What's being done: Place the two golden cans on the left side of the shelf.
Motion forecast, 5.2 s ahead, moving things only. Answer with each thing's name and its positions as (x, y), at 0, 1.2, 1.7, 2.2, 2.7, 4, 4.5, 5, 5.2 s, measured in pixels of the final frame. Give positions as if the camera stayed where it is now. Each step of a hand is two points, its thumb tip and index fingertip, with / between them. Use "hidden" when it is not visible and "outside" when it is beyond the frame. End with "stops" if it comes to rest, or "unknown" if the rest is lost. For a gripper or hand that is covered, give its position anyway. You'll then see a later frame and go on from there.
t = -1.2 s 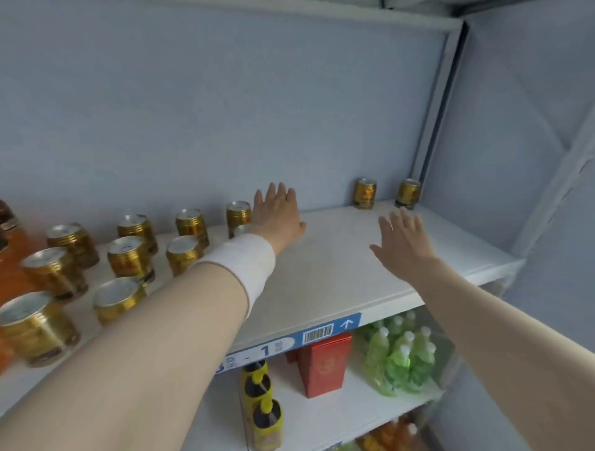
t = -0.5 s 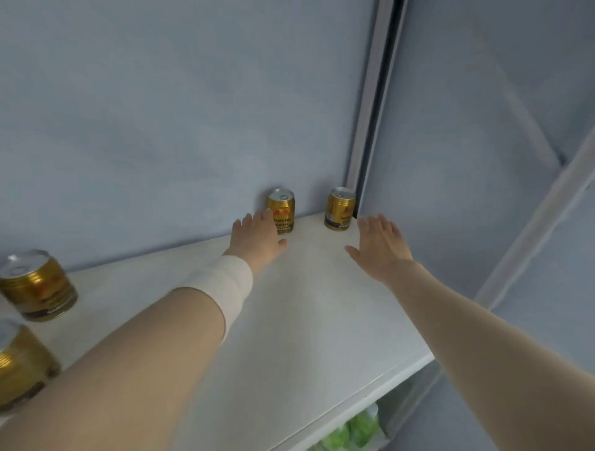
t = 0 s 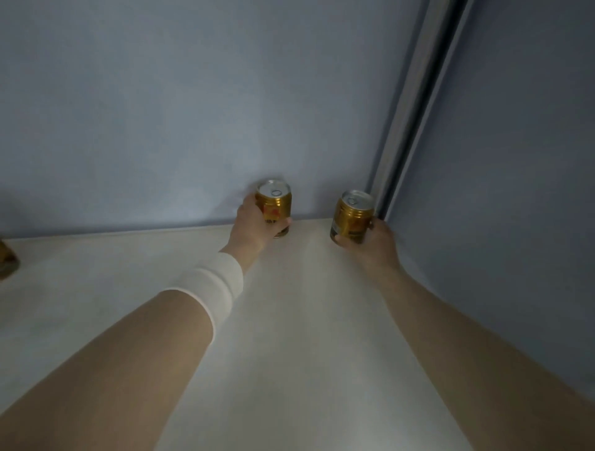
golden can: (274, 206) outside outside outside outside outside outside stops
golden can: (352, 218) outside outside outside outside outside outside stops
left hand: (290, 223)/(264, 201) outside outside outside outside outside unknown
right hand: (330, 237)/(354, 224) outside/(49, 342) outside outside outside outside unknown

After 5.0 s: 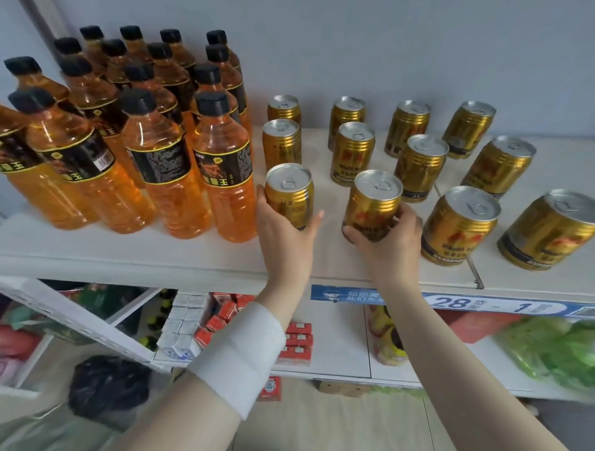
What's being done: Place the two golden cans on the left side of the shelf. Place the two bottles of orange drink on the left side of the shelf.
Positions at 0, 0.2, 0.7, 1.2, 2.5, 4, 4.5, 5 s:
golden can: (290, 195) (300, 196) (302, 209) (296, 214) (300, 221) stops
golden can: (373, 205) (373, 206) (375, 218) (373, 219) hidden hidden hidden hidden
orange drink bottle: (226, 171) (226, 171) (226, 171) (226, 171) (226, 171) (244, 181) (220, 181) (220, 181)
orange drink bottle: (165, 167) (165, 167) (165, 167) (165, 167) (159, 168) (154, 177) (148, 177) (148, 177)
orange drink bottle: (84, 164) (84, 164) (84, 164) (84, 164) (84, 164) (84, 164) (84, 164) (124, 164)
left hand: (324, 209)/(266, 182) (324, 213)/(279, 182) (332, 233)/(284, 189) (311, 236)/(279, 190) (159, 164)/(102, 81) (157, 177)/(137, 129) outside (38, 172)/(21, 136)
right hand: (343, 229)/(395, 199) (350, 230)/(393, 202) (353, 247)/(391, 211) (358, 251)/(389, 216) (197, 229)/(262, 192) (213, 237)/(252, 210) (109, 271)/(161, 229) (105, 216)/(158, 196)

